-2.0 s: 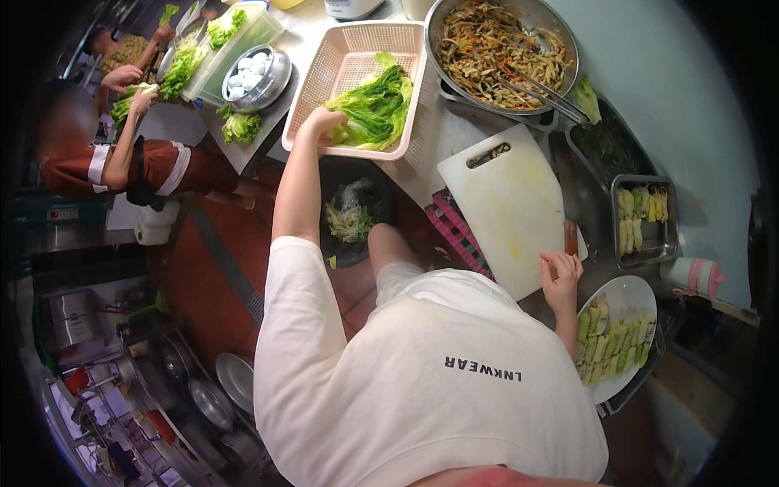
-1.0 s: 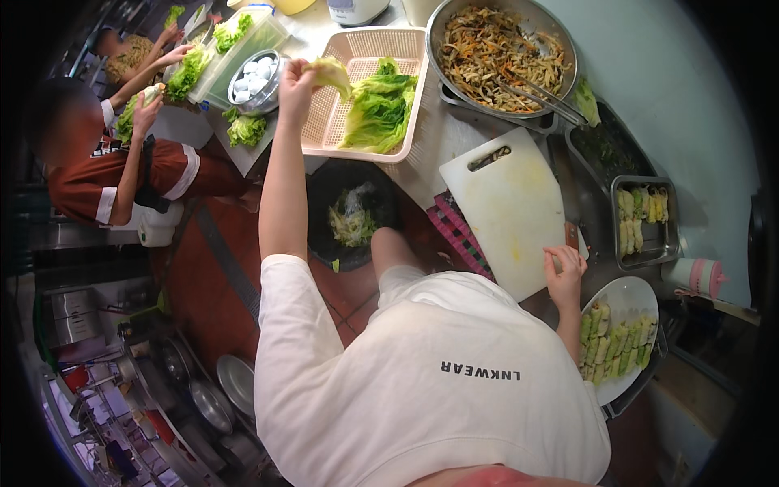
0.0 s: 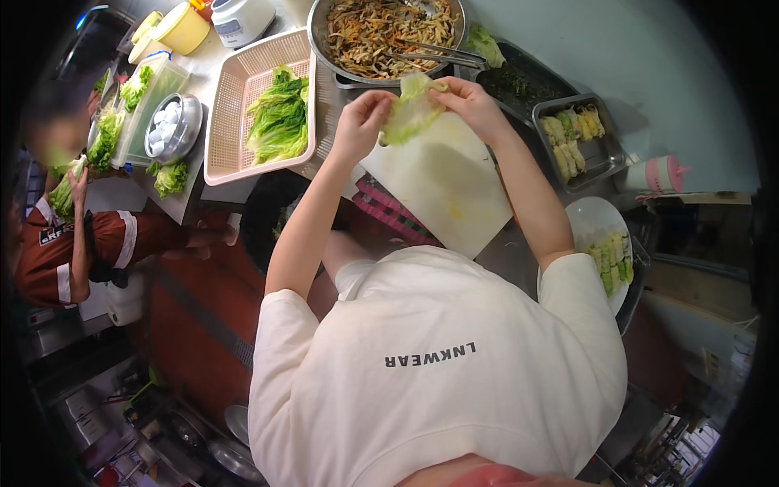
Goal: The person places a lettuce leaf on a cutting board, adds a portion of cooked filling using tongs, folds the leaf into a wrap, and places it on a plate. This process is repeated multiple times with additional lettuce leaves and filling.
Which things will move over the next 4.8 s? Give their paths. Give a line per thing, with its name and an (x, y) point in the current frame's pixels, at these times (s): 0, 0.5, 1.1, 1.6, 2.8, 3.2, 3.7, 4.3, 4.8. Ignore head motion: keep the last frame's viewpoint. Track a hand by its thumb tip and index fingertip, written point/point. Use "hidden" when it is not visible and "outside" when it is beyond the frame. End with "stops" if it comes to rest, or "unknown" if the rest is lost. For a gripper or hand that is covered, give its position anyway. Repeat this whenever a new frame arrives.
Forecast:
lettuce leaf with pale center: (413, 110) (427, 171) (428, 169) (428, 169) (428, 169) (428, 169) (428, 169) (423, 154) (423, 155)
metal tongs: (444, 56) (444, 56) (433, 44) (439, 50) (476, 173) (455, 75) (435, 70) stops
left hand: (389, 102)/(395, 100) (411, 217)/(417, 204) (409, 193)/(409, 173) (408, 194)/(405, 173) (422, 189)/(423, 179) (424, 196)/(419, 172) (410, 201)/(403, 168) (427, 189)/(426, 172) (429, 185)/(430, 168)
right hand: (434, 92)/(424, 90) (465, 202)/(451, 186) (449, 52)/(450, 45) (444, 53)/(435, 45) (510, 181)/(489, 163) (486, 95)/(471, 67) (453, 169)/(449, 151) (436, 169)/(437, 163) (435, 185)/(432, 168)

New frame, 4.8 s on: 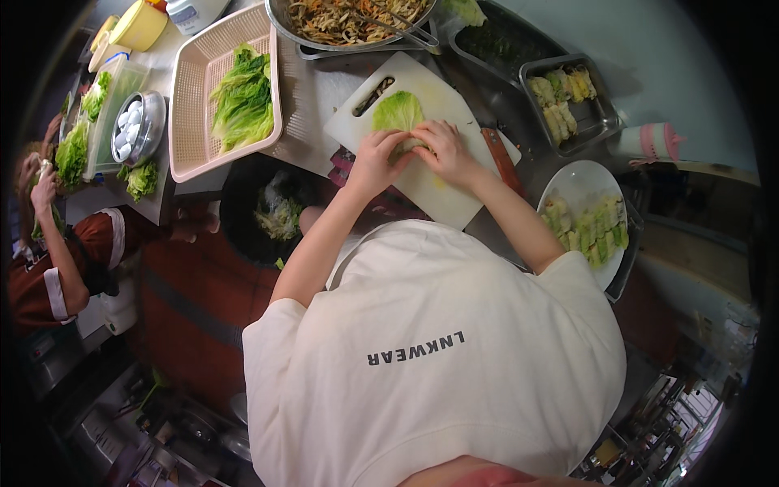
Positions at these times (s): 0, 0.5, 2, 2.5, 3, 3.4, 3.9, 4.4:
lettuce leaf with pale center: (400, 122) (399, 114) (409, 116) (403, 113) (409, 128) (413, 128) (410, 125) (417, 113)
left hand: (409, 153)/(409, 135) (404, 134)/(398, 123) (400, 145)/(402, 132) (402, 135)/(395, 118) (410, 154)/(410, 138) (412, 145)/(412, 128) (402, 136)/(405, 114) (402, 110)/(402, 95)
right hand: (416, 152)/(412, 135) (416, 143)/(408, 127) (435, 134)/(430, 111) (413, 139)/(406, 125) (420, 150)/(416, 130) (418, 144)/(414, 126) (417, 140)/(412, 123) (422, 123)/(417, 102)

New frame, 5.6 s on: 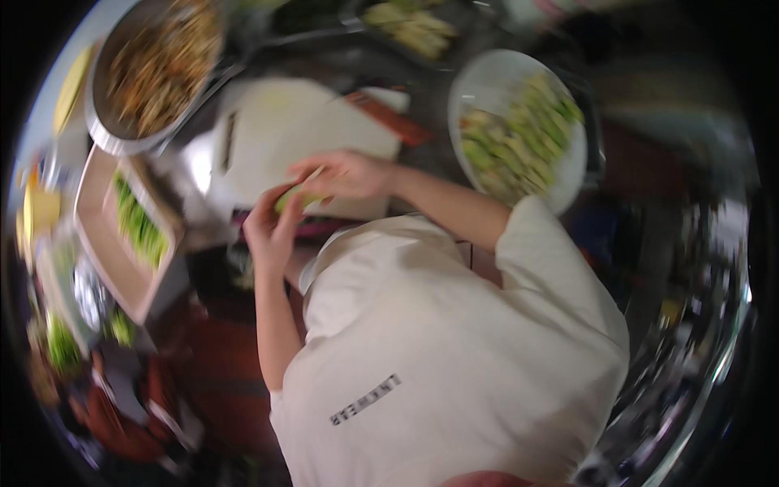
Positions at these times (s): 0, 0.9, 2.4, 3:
lettuce leaf with pale center: (296, 197) (498, 114) hidden hidden
left hand: (292, 196)/(292, 188) (299, 166)/(287, 153) (101, 256)/(114, 247) (121, 247)/(130, 232)
right hand: (307, 190)/(288, 174) (501, 119)/(507, 104) (322, 188)/(315, 187) (151, 240)/(144, 219)

